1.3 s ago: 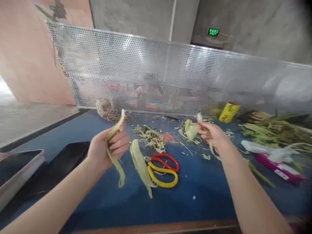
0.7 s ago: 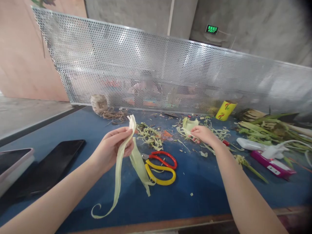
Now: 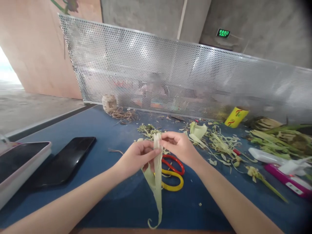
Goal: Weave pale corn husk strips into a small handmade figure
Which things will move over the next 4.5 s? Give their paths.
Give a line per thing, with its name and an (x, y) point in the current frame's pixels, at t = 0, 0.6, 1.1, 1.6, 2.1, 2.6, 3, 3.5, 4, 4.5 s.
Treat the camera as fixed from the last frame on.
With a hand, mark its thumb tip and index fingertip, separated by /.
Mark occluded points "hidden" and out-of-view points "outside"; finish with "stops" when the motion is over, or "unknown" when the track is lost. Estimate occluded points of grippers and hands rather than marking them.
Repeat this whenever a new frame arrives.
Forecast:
long corn husk strip with curled tip: (158, 179) (191, 165) (176, 181) (178, 185) (181, 191) stops
wide pale corn husk strip: (149, 177) (147, 170) (149, 182) (142, 179) (149, 184) (167, 197) (168, 197) (164, 198) (161, 198) (162, 195)
tapered pale corn husk strip: hidden hidden (138, 202) (150, 190) (150, 187) stops
left hand: (163, 152)/(161, 157) (142, 144)/(136, 144) (149, 144)/(147, 147) (147, 146)/(147, 148) (155, 149)/(151, 154) (161, 154)/(156, 163) (160, 155)/(156, 163) (156, 158)/(156, 163) (156, 159)/(156, 167) (160, 157)/(159, 158)
right hand: (159, 143)/(156, 142) (169, 139)/(172, 144) (164, 146)/(164, 149) (168, 153)/(169, 156) (158, 154)/(157, 159) (160, 154)/(164, 164) (161, 154)/(166, 163) (162, 158)/(167, 165) (165, 160)/(171, 164) (164, 151)/(165, 159)

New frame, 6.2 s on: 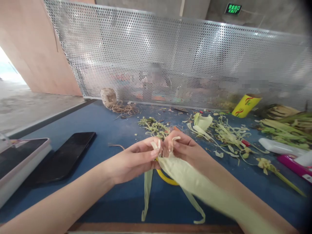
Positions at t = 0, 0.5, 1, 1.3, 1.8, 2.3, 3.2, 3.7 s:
wide pale corn husk strip: (200, 185) (178, 182) (180, 170) (182, 172) (170, 163) (169, 158) (159, 146) (153, 141)
left hand: (163, 152)/(159, 155) (167, 152)/(163, 141) (161, 148)/(157, 142) (157, 149)/(161, 144) (160, 144)/(154, 125) (156, 147)/(164, 136) (151, 137)/(146, 120) (158, 143)/(150, 120)
right hand: (173, 143)/(171, 150) (164, 142)/(167, 142) (163, 145)/(164, 149) (164, 138)/(164, 144) (162, 143)/(162, 148) (165, 136)/(165, 142) (161, 143)/(157, 151) (162, 143)/(160, 150)

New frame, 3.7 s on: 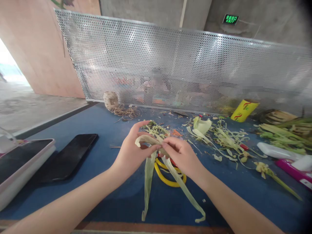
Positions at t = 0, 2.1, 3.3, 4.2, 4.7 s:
wide pale corn husk strip: (154, 142) hidden (116, 172) (110, 183) (110, 183)
thin curly corn husk strip: hidden (181, 126) (142, 165) stops
tapered pale corn husk strip: (148, 182) (148, 182) (149, 176) (149, 178) (162, 184)
right hand: (163, 145)/(160, 152) (180, 129)/(179, 122) (158, 145)/(158, 144) (156, 142)/(156, 143) (157, 145)/(157, 144)

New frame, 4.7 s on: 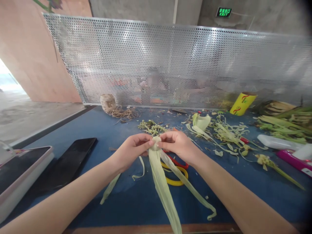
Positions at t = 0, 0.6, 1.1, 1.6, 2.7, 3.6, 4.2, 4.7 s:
tapered pale corn husk strip: (162, 185) (163, 190) (160, 190) (153, 174) (167, 165) (168, 163) (151, 156) (106, 110)
slender pale corn husk strip: hidden hidden hidden hidden hidden hidden (167, 135) (224, 102)
left hand: (157, 142)/(155, 146) (156, 149)/(158, 150) (155, 150)/(156, 151) (153, 139)/(151, 143) (152, 137)/(151, 142) (153, 144)/(151, 148) (151, 147)/(155, 147) (104, 109)/(103, 110)
right hand: (156, 146)/(156, 144) (159, 153)/(158, 149) (161, 154)/(161, 150) (160, 142)/(159, 141) (157, 144)/(157, 141) (158, 139)/(161, 143) (165, 128)/(168, 133) (218, 100)/(221, 104)

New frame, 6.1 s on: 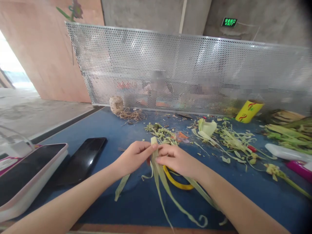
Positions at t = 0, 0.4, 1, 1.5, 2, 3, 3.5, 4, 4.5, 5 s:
long corn husk strip with curled tip: (200, 190) (200, 190) (200, 190) (200, 190) (201, 172) (208, 148) stops
thin curly corn husk strip: (151, 172) (151, 172) (151, 172) (151, 172) (151, 172) (151, 172) (159, 162) (155, 172) (165, 162) (163, 176)
tapered pale corn husk strip: (159, 180) (164, 191) (161, 187) (222, 147) (208, 162) (219, 146) (196, 159) (176, 183) (190, 184) (174, 185)
slender pale corn husk strip: (172, 195) (167, 196) (163, 190) (224, 150) (210, 164) (218, 150) (197, 162) (177, 186) (191, 186) (175, 187)
left hand: (159, 147)/(154, 161) (167, 159)/(163, 175) (170, 164)/(172, 167) (164, 153)/(160, 155) (172, 144)/(170, 147) (136, 141)/(132, 144) (154, 145)/(150, 147) (164, 151)/(158, 144) (148, 130)/(148, 130) (157, 140)/(159, 141)
right hand: (157, 159)/(160, 168) (162, 150)/(161, 151) (166, 144)/(161, 146) (189, 129)/(188, 131) (181, 155)/(180, 153) (211, 120)/(211, 121) (184, 142)/(184, 142) (164, 152)/(165, 152) (163, 159)/(164, 158) (164, 160)/(165, 159)

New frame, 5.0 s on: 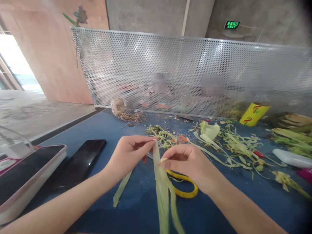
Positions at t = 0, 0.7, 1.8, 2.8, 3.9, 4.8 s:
wide pale corn husk strip: (122, 186) (122, 186) (122, 186) (152, 193) (174, 194) (152, 193)
thin curly corn husk strip: (160, 185) (167, 188) (175, 187) (174, 188) (163, 196) (161, 197)
tapered pale corn husk strip: (172, 195) (170, 195) (176, 187) (173, 188) (162, 196) (161, 197)
slender pale corn husk strip: (173, 198) (171, 197) (178, 189) (179, 185) (163, 199) (166, 200)
left hand: (156, 144)/(159, 145) (162, 153)/(168, 151) (155, 139)/(158, 144) (161, 147)/(161, 145) (158, 147)/(157, 145) (162, 147)/(159, 138)
right hand: (162, 167)/(164, 166) (160, 157)/(168, 151) (161, 150)/(159, 149) (167, 147)/(172, 149) (160, 155)/(167, 156) (159, 156)/(165, 157)

